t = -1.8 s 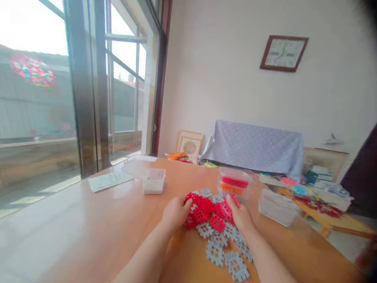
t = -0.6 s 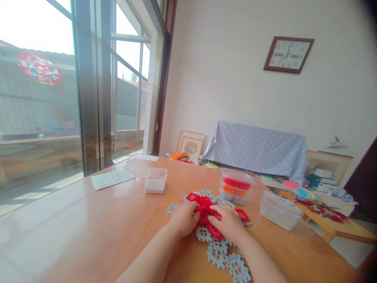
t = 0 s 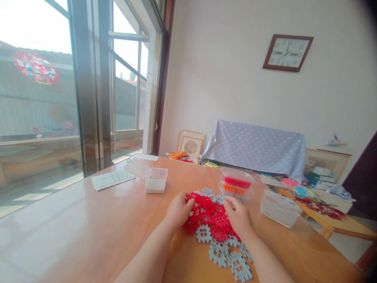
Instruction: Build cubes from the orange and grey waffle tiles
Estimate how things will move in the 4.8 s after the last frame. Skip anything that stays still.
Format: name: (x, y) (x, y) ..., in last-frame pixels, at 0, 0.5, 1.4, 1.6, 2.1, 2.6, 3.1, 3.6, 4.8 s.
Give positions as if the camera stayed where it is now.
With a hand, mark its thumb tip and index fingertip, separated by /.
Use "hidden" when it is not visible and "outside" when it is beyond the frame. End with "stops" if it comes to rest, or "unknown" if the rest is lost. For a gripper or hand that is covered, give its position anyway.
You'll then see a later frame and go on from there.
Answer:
left hand: (192, 200)/(191, 199) (201, 215)/(190, 197) (187, 215)/(187, 208) (183, 209)/(184, 205) (197, 211)/(188, 202) (198, 217)/(187, 199) (197, 218)/(189, 205) (182, 205)/(185, 200) (213, 238)/(206, 206)
right hand: (226, 202)/(224, 199) (207, 202)/(209, 190) (201, 195)/(200, 194) (204, 193)/(201, 192) (197, 186)/(197, 185) (198, 195)/(197, 196) (197, 195)/(199, 196) (216, 188)/(215, 191) (226, 251)/(216, 211)

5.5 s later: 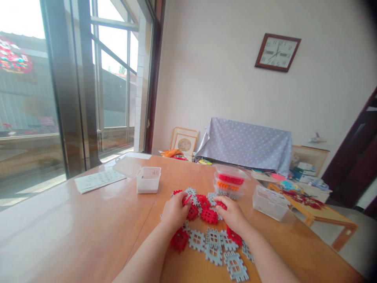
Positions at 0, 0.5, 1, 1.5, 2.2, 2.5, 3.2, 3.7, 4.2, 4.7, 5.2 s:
pile of red and grey waffle tiles: (205, 222) (206, 221) (201, 217) (204, 215) (207, 213) (205, 210) (206, 211) (200, 223) stops
left hand: (190, 201)/(188, 197) (206, 227)/(197, 198) (199, 225)/(198, 208) (199, 213)/(192, 203) (190, 211)/(185, 208) (187, 208)/(186, 207) (187, 204)/(189, 206) (190, 208)/(189, 209) (188, 206)/(187, 207) (188, 203)/(188, 205) (188, 203)/(188, 205)
right hand: (219, 206)/(213, 200) (214, 216)/(210, 199) (213, 243)/(205, 211) (220, 200)/(218, 195) (220, 240)/(225, 221) (217, 226)/(218, 216) (219, 197)/(218, 193) (222, 196)/(220, 196) (231, 207)/(230, 210) (236, 179)/(233, 174) (236, 176)/(235, 174)

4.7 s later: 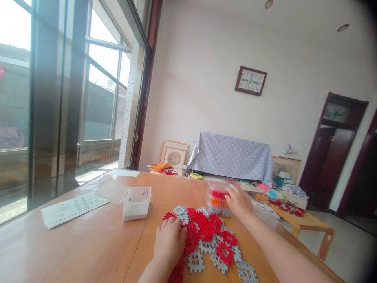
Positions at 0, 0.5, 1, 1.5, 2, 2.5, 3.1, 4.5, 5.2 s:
clear plastic tub for red tiles: (220, 193) (221, 191) (189, 221) (196, 221) (198, 223) (195, 222) (197, 225) (195, 227) (184, 210)
clear plastic lid: (220, 186) (222, 183) (189, 213) (196, 213) (198, 217) (196, 213) (197, 216) (209, 206) (213, 204)
batch of solid red tiles: (219, 194) (220, 193) (188, 227) (197, 222) (200, 223) (200, 226) (203, 228) (203, 228) (195, 216)
left hand: (183, 228)/(183, 230) (184, 228)/(183, 230) (195, 232)/(171, 201) (196, 231)/(173, 205) (197, 238)/(178, 205) (195, 223)/(174, 206) (191, 221)/(174, 208) (187, 218)/(179, 210) (188, 221)/(172, 198)
right hand: (229, 196)/(226, 190) (230, 193)/(228, 190) (207, 224)/(203, 220) (222, 218)/(220, 212) (220, 219)/(222, 225) (223, 217)/(220, 214) (223, 218)/(216, 219) (225, 215)/(220, 216) (232, 213)/(227, 212)

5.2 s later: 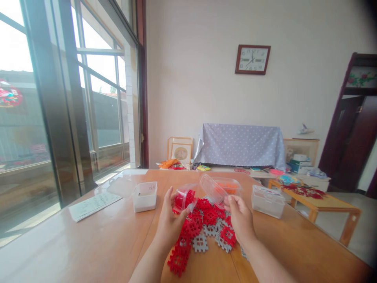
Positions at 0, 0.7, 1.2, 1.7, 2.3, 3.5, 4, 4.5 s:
clear plastic tub for red tiles: (185, 200) (178, 192) (186, 202) (192, 207) (193, 210) (190, 206) stops
clear plastic lid: (214, 192) (214, 192) (218, 187) (196, 197) (194, 201) (190, 198) stops
batch of solid red tiles: (185, 202) (195, 226) stops
left hand: (187, 209)/(172, 189) (180, 201)/(162, 188) (172, 197)/(169, 197) (173, 198)/(180, 202) (172, 199)/(177, 205) (175, 204)/(177, 205) (173, 205)/(175, 205) (175, 206)/(174, 204)
right hand: (231, 198)/(228, 198) (231, 199)/(228, 199) (231, 199)/(228, 197) (216, 211)/(211, 207) (210, 221)/(207, 208) (207, 221)/(207, 199) (205, 220)/(207, 200) (209, 209)/(209, 195)

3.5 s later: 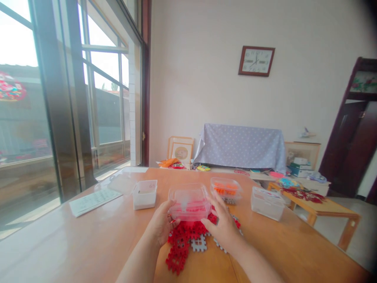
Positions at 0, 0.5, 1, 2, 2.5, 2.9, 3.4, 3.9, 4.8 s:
pile of red and grey waffle tiles: (198, 236) (198, 236) (198, 236) (198, 236) (198, 236) (198, 236) (198, 236) (202, 226) (204, 225)
clear plastic tub for red tiles: (189, 205) (189, 207) (190, 207) (155, 193) (106, 224) (104, 232) (102, 244) stops
clear plastic lid: (189, 197) (189, 199) (190, 198) (144, 187) (99, 211) (98, 221) (96, 234) stops
batch of solid red tiles: (191, 226) (191, 226) (191, 226) (191, 226) (191, 226) (191, 226) (191, 226) (204, 213) (200, 211)
left hand: (175, 202)/(177, 203) (173, 204)/(174, 204) (174, 205)/(174, 203) (147, 200)/(139, 200) (90, 240)/(64, 257) unknown
right hand: (206, 220)/(207, 199) (204, 219)/(207, 200) (209, 209)/(209, 195) (213, 213)/(216, 195) (218, 207)/(221, 190) (230, 212)/(227, 201) (228, 205)/(224, 197) (219, 206)/(217, 203) (208, 219)/(211, 200)

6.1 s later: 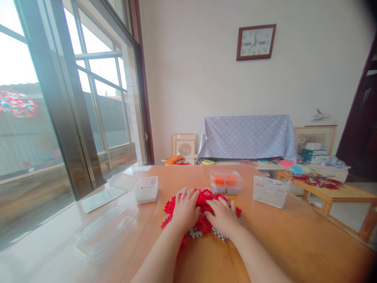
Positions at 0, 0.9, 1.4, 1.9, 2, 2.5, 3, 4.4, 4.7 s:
pile of red and grey waffle tiles: (201, 215) (199, 214) (193, 217) (189, 217) (187, 217) (181, 216) (180, 217) (186, 215) (186, 215)
batch of solid red tiles: (201, 204) (197, 205) (190, 207) (191, 207) (191, 206) (185, 203) (182, 201) (193, 207) (193, 207)
left hand: (196, 209)/(199, 192) (183, 205)/(186, 203) (170, 197)/(172, 192) (185, 210)/(185, 205) (187, 214)/(189, 208) (191, 218)/(192, 219) (185, 214)/(187, 212) (194, 213)/(195, 203) (196, 206)/(191, 189)
right hand: (208, 212)/(206, 202) (226, 204)/(226, 191) (228, 201)/(230, 192) (220, 202)/(219, 195) (219, 202)/(217, 194) (200, 197)/(199, 191) (204, 209)/(200, 207) (228, 182)/(225, 180) (224, 181)/(221, 178)

